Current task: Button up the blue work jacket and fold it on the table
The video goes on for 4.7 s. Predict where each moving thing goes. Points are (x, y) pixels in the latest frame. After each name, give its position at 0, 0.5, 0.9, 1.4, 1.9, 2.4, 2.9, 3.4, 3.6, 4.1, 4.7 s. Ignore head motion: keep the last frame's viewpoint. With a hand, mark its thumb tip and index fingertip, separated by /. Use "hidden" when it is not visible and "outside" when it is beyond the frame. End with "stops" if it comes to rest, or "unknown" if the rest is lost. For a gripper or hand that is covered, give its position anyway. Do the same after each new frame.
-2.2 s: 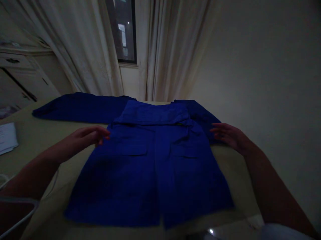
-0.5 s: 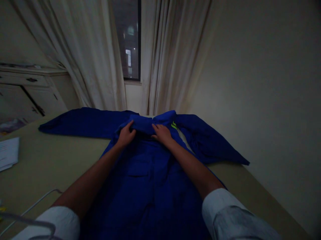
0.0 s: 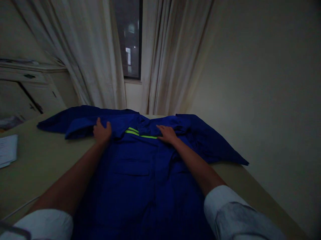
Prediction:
blue work jacket with reflective stripes: (153, 161) (158, 161) (157, 160) (157, 165) (160, 171) (161, 174) (163, 176) (162, 174) stops
left hand: (106, 122)/(98, 119) (114, 130)/(112, 124) (173, 189)/(177, 167) (177, 213)/(181, 183) (154, 186)/(154, 168) outside/(168, 217) (159, 230)/(163, 208) (163, 201)/(162, 200) (161, 200)/(158, 200) (156, 193)/(154, 194) (156, 195)/(156, 195)

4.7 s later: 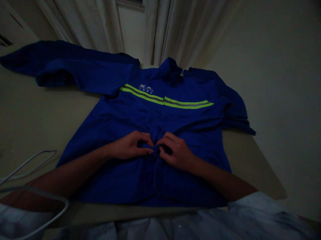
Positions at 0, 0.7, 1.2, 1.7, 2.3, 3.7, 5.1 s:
left hand: (153, 151)/(153, 151) (155, 154)/(153, 153) (154, 155)/(153, 156) (154, 159)/(154, 158) (152, 156)/(151, 155) (153, 157)/(150, 159) (159, 148)/(160, 124)
right hand: (161, 148)/(156, 147) (160, 151)/(160, 150) (161, 151)/(160, 150) (161, 153)/(159, 154) (163, 158)/(162, 159) (160, 157)/(159, 158) (157, 139)/(164, 132)

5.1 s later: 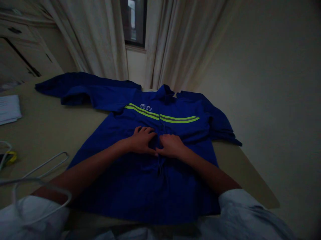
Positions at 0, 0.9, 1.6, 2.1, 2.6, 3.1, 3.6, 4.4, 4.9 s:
left hand: (156, 157)/(158, 136) (159, 146)/(154, 144) (157, 145)/(155, 146) (158, 145)/(154, 146) (155, 143)/(154, 143) (156, 143)/(154, 143) (155, 141)/(154, 142) (157, 144)/(157, 143) (158, 143)/(155, 144)
right hand: (155, 148)/(161, 143) (163, 144)/(164, 143) (162, 145)/(163, 145) (161, 144)/(161, 143) (160, 145)/(162, 147) (158, 145)/(163, 146) (158, 143)/(162, 145) (159, 142)/(163, 144) (160, 144)/(162, 144)

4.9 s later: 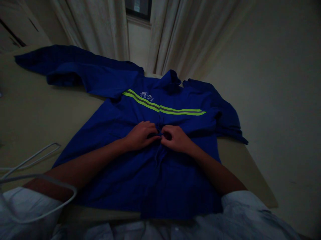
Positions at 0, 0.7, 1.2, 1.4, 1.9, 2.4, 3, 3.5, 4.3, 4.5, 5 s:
left hand: (159, 137)/(156, 137) (157, 134)/(157, 136) (157, 135)/(158, 137) (156, 135)/(159, 138) (158, 139)/(161, 141) (150, 132)/(159, 127) (159, 129)/(160, 120) (163, 123)/(160, 119) (162, 123)/(160, 124) stops
right hand: (162, 138)/(164, 138) (163, 138)/(163, 138) (164, 137)/(164, 138) (162, 137)/(165, 137) (169, 134)/(172, 135) (169, 133)/(169, 132) (170, 123)/(166, 120) (165, 122)/(165, 121) (167, 120)/(166, 119) (166, 121)/(166, 120) (167, 122)/(166, 122)

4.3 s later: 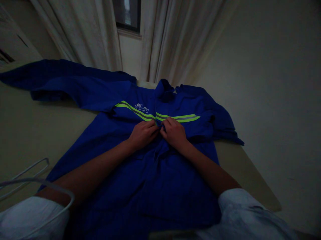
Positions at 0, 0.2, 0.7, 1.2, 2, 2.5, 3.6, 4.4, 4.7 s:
blue work jacket with reflective stripes: (157, 147) (158, 146) (158, 147) (157, 147) (158, 148) (158, 147) (163, 144) (152, 131) (151, 134)
left hand: (157, 131)/(156, 132) (157, 131)/(155, 132) (157, 132)/(155, 134) (156, 131)/(156, 132) (156, 131)/(158, 132) (159, 132)/(158, 131) (155, 130)/(155, 121) (157, 79)/(150, 72) (154, 93)/(151, 79)
right hand: (163, 127)/(162, 126) (162, 128)/(162, 127) (163, 129)/(162, 129) (163, 131)/(161, 132) (162, 131)/(163, 131) (161, 130)/(163, 131) (183, 115)/(181, 116) (155, 136)/(160, 107) (158, 132)/(160, 114)

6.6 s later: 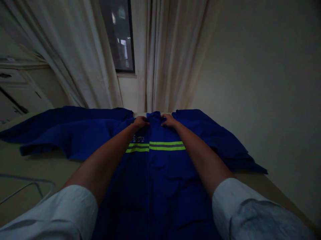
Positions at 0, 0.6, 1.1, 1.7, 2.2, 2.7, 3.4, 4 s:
blue work jacket with reflective stripes: hidden (150, 175) (151, 178) (150, 183) (148, 193) (155, 195) (163, 170) (162, 170)

